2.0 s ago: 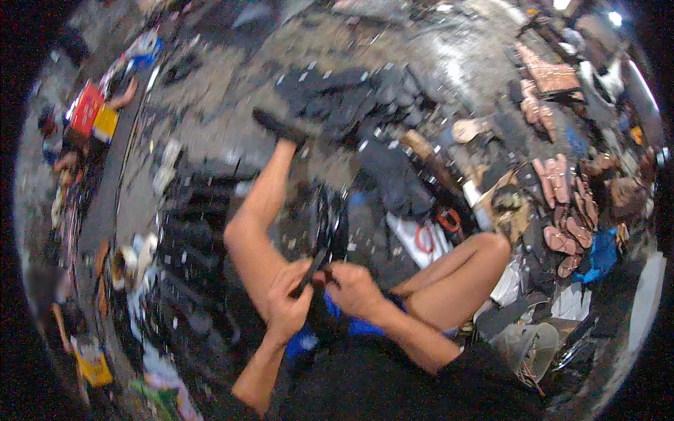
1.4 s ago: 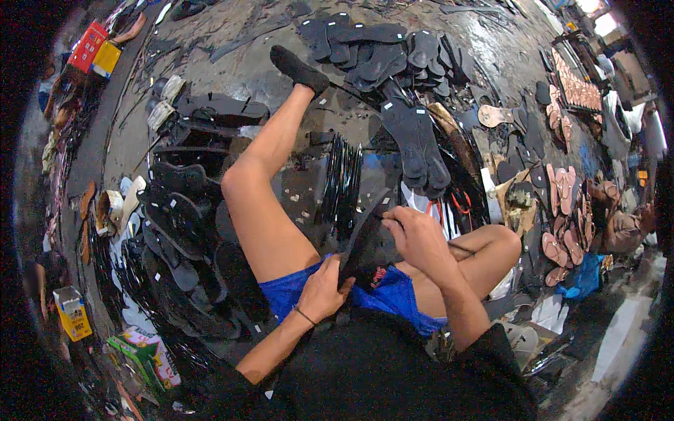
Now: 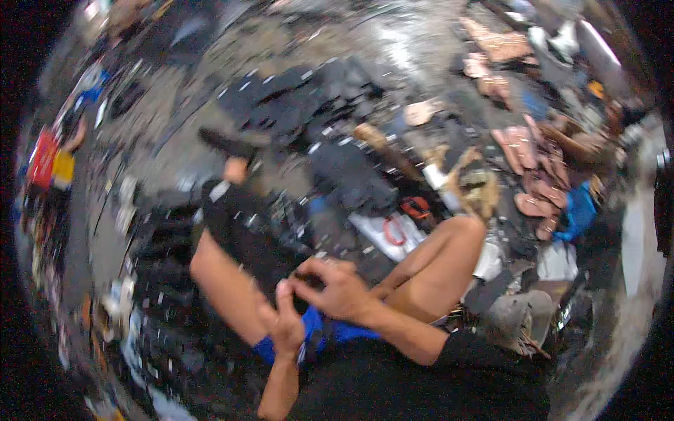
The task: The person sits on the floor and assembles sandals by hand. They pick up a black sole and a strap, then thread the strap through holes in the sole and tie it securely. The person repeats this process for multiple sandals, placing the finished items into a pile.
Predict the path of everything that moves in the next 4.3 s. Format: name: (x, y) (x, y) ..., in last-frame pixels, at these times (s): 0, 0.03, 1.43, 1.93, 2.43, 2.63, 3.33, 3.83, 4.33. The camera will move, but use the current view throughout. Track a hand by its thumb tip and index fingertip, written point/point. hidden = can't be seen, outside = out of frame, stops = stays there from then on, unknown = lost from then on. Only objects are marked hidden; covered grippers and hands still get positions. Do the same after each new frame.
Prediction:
black sandal sole: (251, 240) (251, 239) (285, 311) (291, 306) (321, 265) (309, 261) (148, 253) stops
glossy black strap: (289, 263) (292, 259) (308, 305) (312, 295) (323, 247) (308, 249) (144, 251) stops
black sandal sole: (339, 177) (339, 177) (339, 177) (339, 177) (339, 177) (339, 177) (224, 254) (253, 322) (247, 322)
left hand: (284, 283)/(277, 270) (285, 284)/(279, 270) (304, 318)/(290, 294) (304, 312)/(293, 291) (310, 312)/(317, 296) (307, 296)/(308, 280) (204, 262)/(168, 261) (248, 315)/(204, 303) (269, 206)/(266, 196)
right hand: (295, 280)/(301, 269) (295, 281)/(299, 269) (316, 308)/(317, 302) (314, 307)/(311, 287) (305, 224)/(306, 211) (294, 224)/(291, 211) (269, 284)/(249, 253) (303, 220)/(314, 212) (299, 226)/(301, 224)

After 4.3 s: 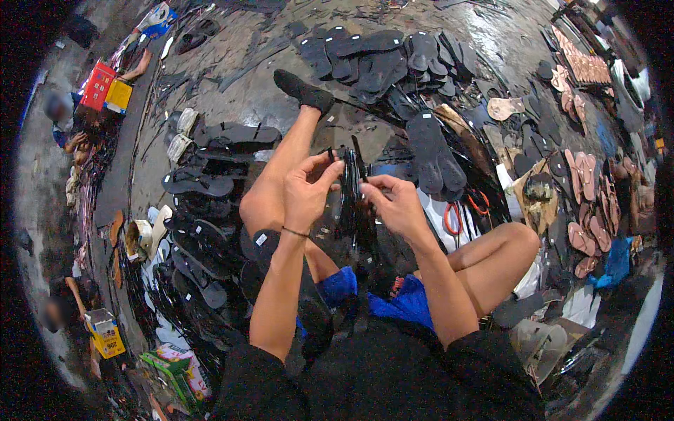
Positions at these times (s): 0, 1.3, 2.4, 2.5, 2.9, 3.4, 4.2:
black sandal sole: (282, 276) (292, 274) (300, 266) (306, 267) (312, 267) (314, 263) (308, 192)
glossy black strap: (358, 168) (349, 218) (320, 259) (321, 261) (328, 263) (371, 233) (355, 174)
left hand: (339, 164)/(336, 154) (282, 234)/(250, 217) (303, 276)/(292, 262) (308, 277)/(300, 267) (316, 278)/(313, 266) (297, 307)/(292, 286) (331, 236)/(319, 216)
right hand: (363, 192)/(365, 190) (350, 222)/(349, 212) (311, 268)/(316, 262) (318, 273)/(323, 266) (323, 273)/(328, 264) (391, 229)/(396, 223) (347, 238)/(353, 228)

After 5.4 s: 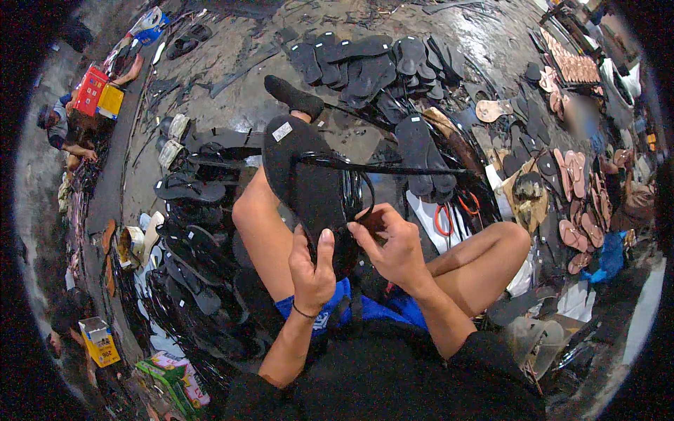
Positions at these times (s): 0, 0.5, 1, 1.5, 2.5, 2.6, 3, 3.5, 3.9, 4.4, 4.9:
black sandal sole: (309, 187) (300, 187) (317, 192) (329, 241) (319, 280) (320, 280) (327, 276) (315, 236) (376, 251) (327, 220) (212, 213)
glossy black strap: (348, 168) (339, 181) (347, 177) (399, 218) (347, 279) (349, 277) (351, 280) (352, 257) (389, 233) (326, 202) (206, 204)
left hand: (329, 232)/(324, 213) (328, 235)/(322, 217) (330, 236)/(328, 223) (292, 266)/(281, 246) (335, 294)/(325, 266) (335, 292)/(326, 264) (338, 292)/(334, 263) (294, 255)/(287, 232) (350, 292)/(363, 281) (343, 238)/(330, 218) (235, 229)/(211, 217)
right hand: (354, 227)/(363, 218) (350, 236)/(359, 227) (349, 244)/(352, 234) (434, 189)/(422, 182) (348, 291)/(352, 284) (349, 285)/(355, 278) (348, 288)/(353, 279) (367, 267)/(386, 222) (368, 207)/(372, 196) (358, 207)/(349, 194) (359, 185)/(371, 167)

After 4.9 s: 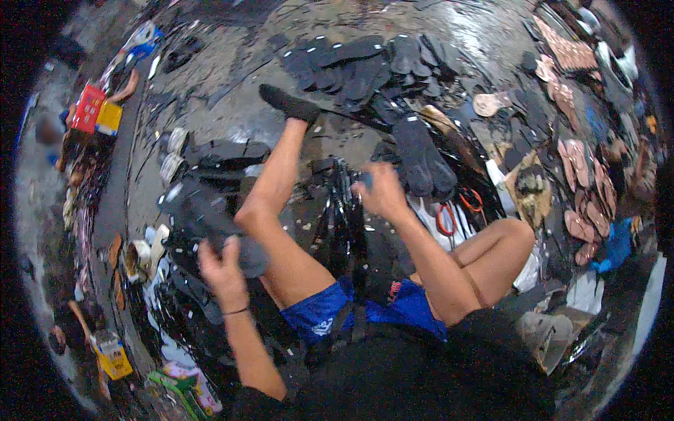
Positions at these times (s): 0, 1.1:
black sandal sole: (213, 226) (194, 235)
glossy black strap: (205, 218) (189, 232)
left hand: (236, 241)/(213, 229) (308, 192)/(300, 179)
right hand: (357, 189)/(369, 170) (339, 207)/(343, 205)

